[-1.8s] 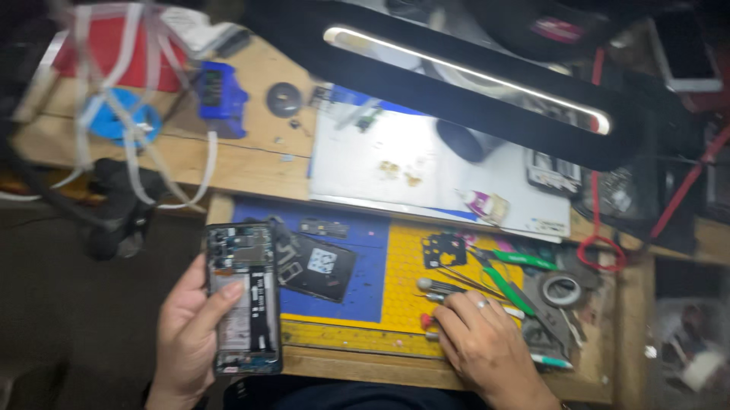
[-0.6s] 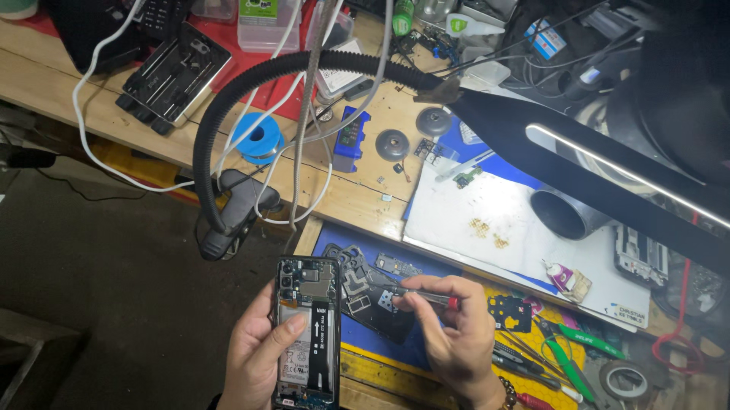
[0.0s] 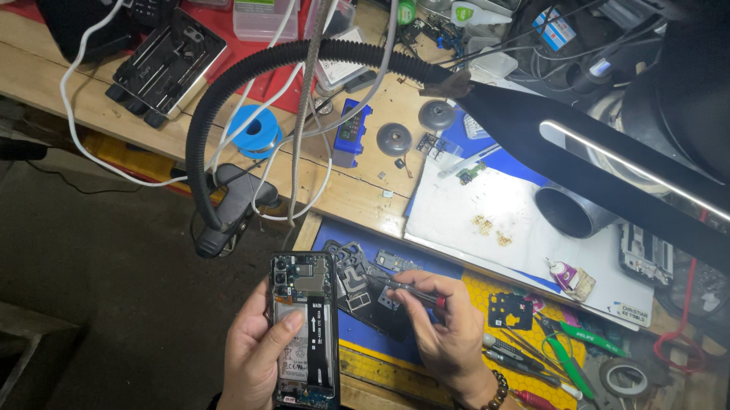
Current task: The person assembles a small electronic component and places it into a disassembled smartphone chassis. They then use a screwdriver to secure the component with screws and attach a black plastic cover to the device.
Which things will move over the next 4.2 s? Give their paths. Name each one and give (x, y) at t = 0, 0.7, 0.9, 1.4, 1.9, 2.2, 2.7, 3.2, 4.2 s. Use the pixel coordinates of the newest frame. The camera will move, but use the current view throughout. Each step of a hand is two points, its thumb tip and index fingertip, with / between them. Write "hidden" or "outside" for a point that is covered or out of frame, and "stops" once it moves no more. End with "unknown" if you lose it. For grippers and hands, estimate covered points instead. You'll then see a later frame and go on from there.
opened smartphone chassis: (303, 330) (352, 326) (370, 329) (380, 335) (385, 343) (389, 345) (389, 346) stops
silver screwdriver with red cap: (413, 292) (462, 319) (465, 327) (463, 340) (468, 350) (469, 353) (464, 352) (445, 366) (418, 343)
left hand: (297, 315)/(301, 270) (365, 326)/(367, 313) (389, 336)/(386, 315) (394, 339)/(394, 332) (396, 345)/(397, 341) (395, 349)/(397, 348) (401, 360)/(403, 347) (405, 363)/(406, 344) (411, 363)/(409, 344)
right hand: (405, 294)/(420, 282) (466, 323)/(486, 310) (468, 332)/(489, 319) (466, 345)/(488, 334) (469, 356)/(494, 346) (470, 362)/(496, 354) (466, 358)/(488, 348) (432, 363)/(463, 374) (432, 368)/(433, 347)

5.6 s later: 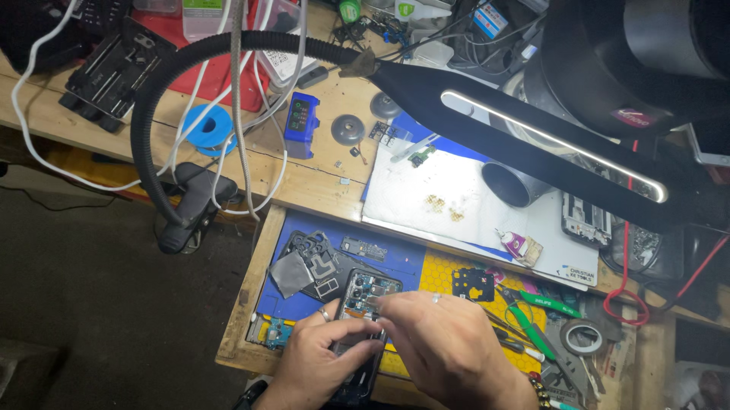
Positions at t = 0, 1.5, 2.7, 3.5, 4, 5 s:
opened smartphone chassis: (363, 336) (361, 333) (361, 340) (356, 340) (295, 302) (287, 295)
silver screwdriver with red cap: (380, 325) (433, 322) (378, 362) (364, 356) (417, 340) (419, 353)
left hand: (377, 347)/(378, 328) (373, 345)/(376, 328) (356, 313)/(361, 297) (356, 325)/(354, 292) (294, 294)/(296, 259) (285, 300)/(278, 270)
right hand: (385, 323)/(390, 304) (413, 321)/(433, 288) (383, 355)/(370, 319) (382, 358)/(365, 312) (423, 354)/(418, 332) (384, 267)/(378, 251)

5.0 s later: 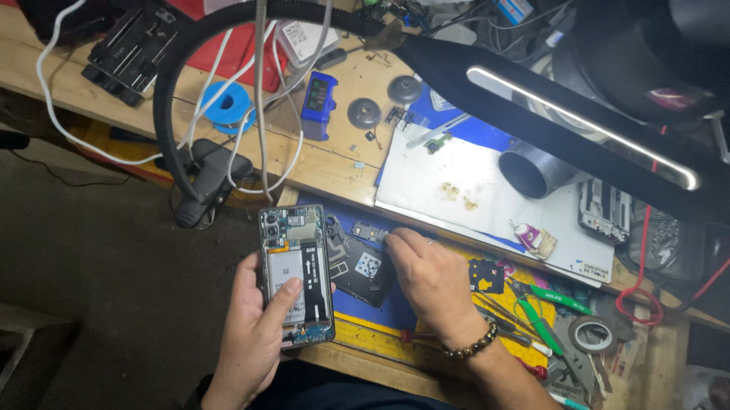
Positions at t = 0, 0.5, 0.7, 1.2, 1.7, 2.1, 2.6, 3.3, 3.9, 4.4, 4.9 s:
opened smartphone chassis: (297, 277) (314, 266) (327, 268) (344, 278) (354, 282) (355, 278) (360, 276) (358, 281) (358, 282) (365, 277) (424, 282)
black plastic phone speaker cover: (370, 232) (390, 238) (397, 234) stops
left hand: (294, 281)/(288, 252) (303, 281)/(302, 240) (321, 286)/(314, 244) (343, 306)/(326, 256) (345, 341)/(329, 297) (355, 340)/(352, 325) (354, 340)/(353, 320) (365, 356)/(364, 352) (337, 350)/(336, 340) (254, 315)/(263, 309) (310, 235)/(309, 224)
right hand: (394, 255)/(389, 238) (408, 254)/(408, 239) (412, 255)/(415, 239) (377, 320)/(369, 292) (382, 320)/(370, 300) (382, 321)/(373, 296) (386, 320)/(377, 293) (386, 324)/(375, 297) (388, 324)/(378, 298) (393, 319)/(383, 293) (452, 334)/(447, 302)

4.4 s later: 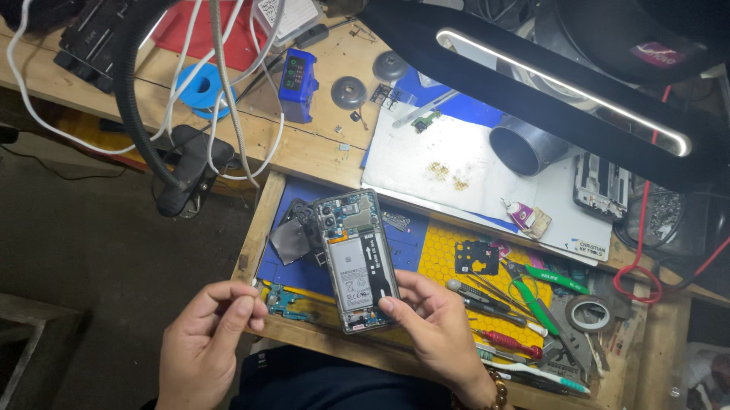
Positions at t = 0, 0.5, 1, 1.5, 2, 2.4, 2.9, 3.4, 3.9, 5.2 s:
opened smartphone chassis: (357, 261) (418, 265) (425, 299) (422, 296) (405, 267) (385, 263) (367, 286) (317, 270) (292, 259) (320, 253)
black plastic phone speaker cover: (395, 221) (395, 221) (395, 221) (395, 221) (395, 221) (395, 221) (395, 221) (395, 221) (395, 221) (433, 278)
left hand: (246, 301)/(255, 295) (295, 219)/(294, 208) (375, 3)/(367, 5) (347, 52)/(351, 23) (356, 295)/(363, 283) (378, 317)/(386, 309) (376, 336)/(378, 310) (314, 286)/(329, 275) (288, 269)/(300, 255) (316, 264)/(327, 249)
right hand: (386, 302)/(376, 276) (447, 315)/(443, 284) (455, 346)/(451, 314) (454, 342)/(448, 312) (435, 311)/(425, 285) (417, 301)/(404, 278) (410, 311)/(387, 293) (413, 303)/(409, 278) (402, 253)/(406, 240) (422, 279)/(424, 270)

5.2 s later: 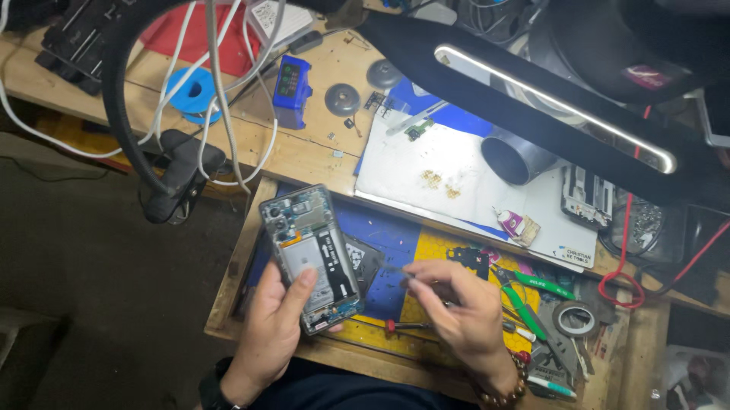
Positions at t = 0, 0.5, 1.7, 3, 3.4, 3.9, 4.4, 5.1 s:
opened smartphone chassis: (311, 260) (344, 258) (364, 259) (350, 257) (348, 259) stops
black plastic phone speaker cover: (424, 285) (359, 313) (386, 313) (374, 313) (374, 312) (376, 313) (378, 312) (384, 317)
left hand: (308, 271)/(319, 256) (337, 276)/(353, 255) (369, 320)/(368, 262) (374, 315)/(362, 267) (374, 316)/(359, 269) (375, 317)/(361, 274) (377, 313)/(362, 274) (381, 316)/(364, 276)
right hand: (414, 286)/(416, 277) (395, 326)/(386, 314) (423, 307)/(415, 288) (401, 316)/(391, 295) (399, 313)/(392, 297) (400, 312)/(393, 298) stops

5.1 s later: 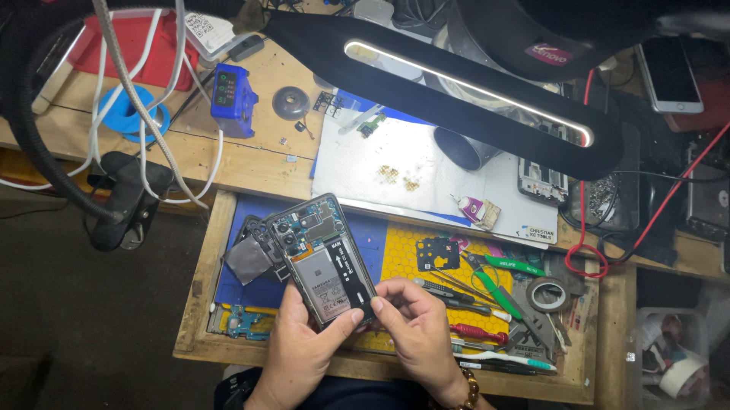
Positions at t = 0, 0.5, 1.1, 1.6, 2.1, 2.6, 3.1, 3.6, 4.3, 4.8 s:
opened smartphone chassis: (324, 264) (325, 262) (321, 267) (320, 267) (321, 268) (324, 274) (344, 348) (348, 335) stops
black plastic phone speaker cover: (358, 315) (354, 316) (348, 323) (348, 323) (349, 323) (369, 315) (386, 301) (368, 286) (361, 285) (352, 289)
left hand: (356, 315)/(336, 277) (353, 308)/(338, 273) (350, 329)/(334, 276) (353, 329)/(335, 276) (353, 331)/(333, 279) (303, 314)/(319, 274) (295, 277)/(363, 311) (325, 288)/(363, 266) (334, 298)/(363, 273) (345, 304)/(358, 274)
right hand: (376, 303)/(370, 298) (376, 303)/(370, 297) (374, 310)/(371, 300) (374, 308)/(373, 300) (374, 311)/(372, 301) (386, 300)/(377, 282) (383, 289)/(379, 274) (368, 296)/(378, 277) (362, 296)/(375, 280) (362, 304)/(370, 287)

